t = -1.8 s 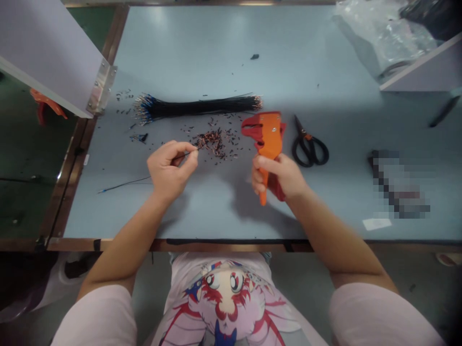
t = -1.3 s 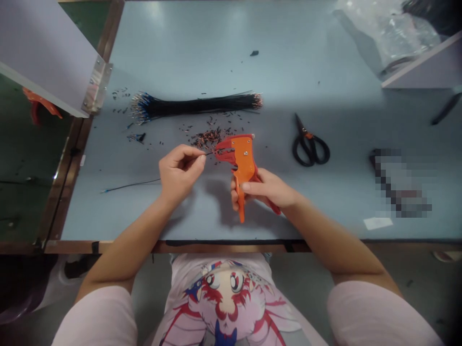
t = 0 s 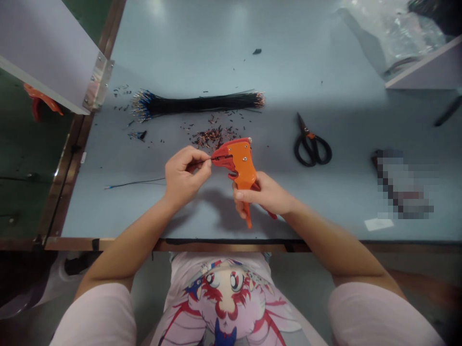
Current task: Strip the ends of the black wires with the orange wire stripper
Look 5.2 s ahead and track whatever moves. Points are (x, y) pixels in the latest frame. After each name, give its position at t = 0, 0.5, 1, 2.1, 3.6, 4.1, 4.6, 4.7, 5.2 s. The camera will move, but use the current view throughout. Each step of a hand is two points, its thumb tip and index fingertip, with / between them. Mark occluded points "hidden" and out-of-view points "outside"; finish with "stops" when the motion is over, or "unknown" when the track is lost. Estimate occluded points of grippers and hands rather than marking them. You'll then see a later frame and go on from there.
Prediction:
orange wire stripper: (245, 172) (245, 166) (268, 149) (255, 180) (244, 178) (243, 178) (242, 176) (243, 174) (248, 161)
single black wire: (165, 178) (164, 178) (152, 180) (137, 175) (179, 190) (179, 190) (178, 190) (178, 189) (156, 181)
left hand: (208, 161)/(210, 164) (205, 161)/(208, 164) (190, 150)/(190, 152) (175, 135)/(175, 136) (233, 175)/(230, 174) (233, 177)/(232, 174) (232, 176)/(232, 174) (232, 175)/(231, 174) (199, 153)/(203, 148)
right hand: (234, 197)/(242, 200) (236, 184)/(246, 195) (266, 152)/(261, 166) (254, 202)/(246, 196) (245, 192)/(234, 192) (243, 188)/(237, 193) (239, 185)/(240, 195) (238, 182)/(242, 195) (250, 164)/(239, 170)

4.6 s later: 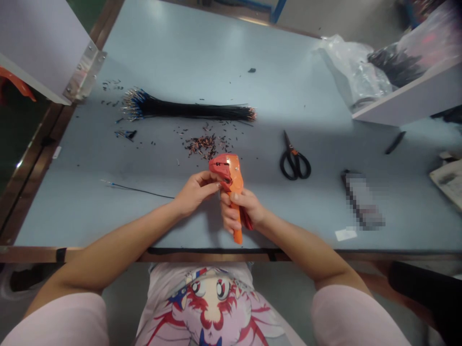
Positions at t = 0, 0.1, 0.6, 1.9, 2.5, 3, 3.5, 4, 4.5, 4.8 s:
orange wire stripper: (234, 185) (235, 184) (240, 171) (234, 181) (235, 184) (236, 184) (254, 166) (236, 179) (236, 183) (236, 184)
single black wire: (167, 196) (167, 195) (144, 184) (153, 179) (154, 179) (154, 178) (140, 175) (149, 178) (156, 179) (156, 180)
left hand: (224, 185)/(223, 183) (224, 183)/(222, 183) (192, 158)/(196, 155) (205, 165)/(207, 167) (206, 167)/(208, 170) (204, 168)/(208, 172) (190, 156)/(193, 157) (199, 162)/(201, 162) (206, 168)/(208, 168) (205, 167)/(208, 168)
right hand: (231, 195)/(231, 205) (230, 192)/(233, 204) (242, 174)/(231, 179) (224, 200)/(222, 197) (224, 200)/(225, 202) (222, 200)/(230, 212) (240, 177)/(243, 188) (231, 193)/(224, 193) (231, 202)/(223, 199) (229, 203)/(223, 201)

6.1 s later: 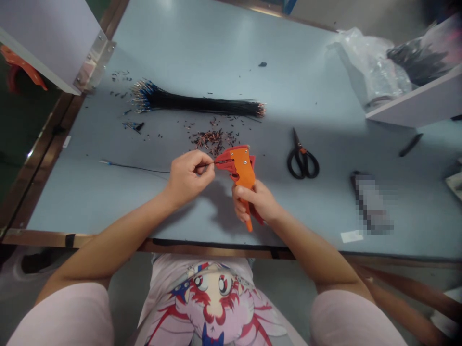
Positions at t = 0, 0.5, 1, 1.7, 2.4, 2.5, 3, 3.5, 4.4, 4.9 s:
orange wire stripper: (245, 178) (282, 152) (249, 169) (242, 172) (248, 178) (247, 179) (247, 178) (245, 179) (251, 166) (246, 171)
single black wire: (165, 172) (140, 167) (134, 167) (149, 166) (177, 183) (179, 185) (180, 186) (180, 186) (160, 174) (162, 175)
left hand: (209, 166)/(210, 171) (192, 147)/(191, 151) (184, 148)/(184, 150) (199, 147)/(199, 147) (231, 174)/(228, 175) (233, 175)/(231, 176) (234, 178)/(235, 177) (229, 182)/(233, 178) (208, 156)/(212, 155) (214, 160)/(213, 157)
right hand: (235, 189)/(242, 202) (273, 153)/(262, 168) (246, 169)/(238, 181) (237, 185)/(230, 185) (244, 189)/(234, 190) (244, 189)/(235, 191) (245, 183)/(237, 192) (241, 186)/(237, 196) (252, 163)/(240, 173) (236, 184)/(234, 183)

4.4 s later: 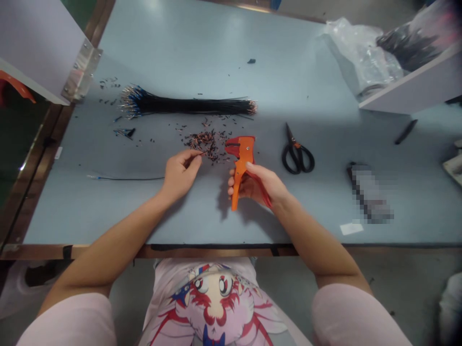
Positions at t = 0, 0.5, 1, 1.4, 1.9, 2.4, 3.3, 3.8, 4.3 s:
orange wire stripper: (244, 164) (238, 170) (237, 175) (238, 178) (238, 179) (239, 180) (238, 175) (239, 179) (240, 180)
single black wire: (152, 179) (154, 180) (157, 175) (157, 173) (157, 173) (157, 175) (154, 171) (159, 171) (159, 171)
left hand: (200, 158)/(204, 156) (206, 161)/(205, 158) (206, 163)/(208, 164) (205, 165)/(208, 167) (204, 166)/(207, 169) (203, 168)/(206, 170) (200, 161)/(202, 162) (205, 164)/(207, 166) (205, 168)/(207, 172)
right hand: (244, 162)/(234, 173) (229, 184)/(228, 183) (227, 191)/(226, 192) (228, 194)/(227, 197) (228, 195)/(231, 204) (226, 198)/(235, 207) (233, 192)/(228, 191) (235, 200)/(228, 196) (231, 200)/(229, 199)

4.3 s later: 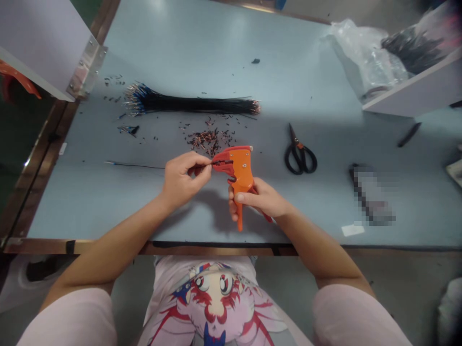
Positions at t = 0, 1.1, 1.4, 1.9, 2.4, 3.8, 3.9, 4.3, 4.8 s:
orange wire stripper: (243, 179) (243, 175) (244, 173) (245, 168) (243, 173) (242, 169) (236, 174) (241, 172) (244, 180)
single black wire: (163, 168) (163, 174) (160, 175) (153, 170) (159, 168) (142, 172) (139, 173) (153, 167) (164, 170)
left hand: (208, 166)/(210, 170) (204, 168)/(203, 174) (198, 165)/(196, 171) (199, 152)/(200, 151) (206, 160)/(207, 160) (186, 152)/(186, 154) (186, 153)/(186, 154) (197, 152)/(197, 152) (209, 165)/(212, 166)
right hand: (234, 198)/(232, 198) (235, 186)/(240, 197) (246, 171)/(246, 184) (241, 172)/(235, 182) (242, 188)/(232, 190) (234, 180)/(231, 182) (231, 184)/(228, 182) (233, 193)/(229, 186) (238, 205)/(230, 198)

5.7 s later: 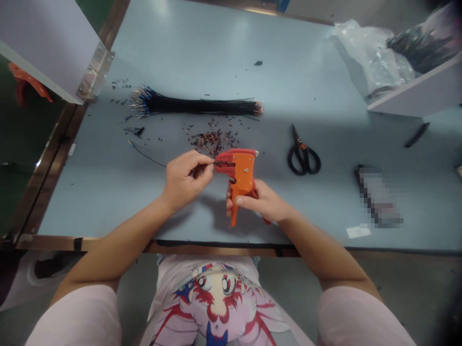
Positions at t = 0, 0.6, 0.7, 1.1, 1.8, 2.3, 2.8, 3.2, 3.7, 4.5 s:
orange wire stripper: (243, 180) (244, 181) (244, 180) (243, 180) (270, 155) (240, 173) (241, 176) stops
single black wire: (166, 167) (167, 169) (167, 169) (168, 170) (151, 160) (163, 159) (177, 165) (186, 170) stops
left hand: (210, 165)/(214, 167) (210, 167)/(213, 171) (210, 167)/(212, 171) (208, 168)/(210, 175) (194, 159)/(194, 164) (205, 155)/(206, 153) (219, 168)/(219, 167) (228, 177)/(228, 179) (230, 181)/(232, 180) (229, 181)/(230, 178)
right hand: (234, 201)/(231, 198) (233, 197)/(235, 203) (232, 196)/(236, 205) (230, 196)/(237, 207) (254, 161)/(253, 173) (236, 182)/(231, 185) (239, 185)/(229, 186) (244, 189)/(230, 192) (240, 189)/(234, 197) (235, 186)/(238, 198)

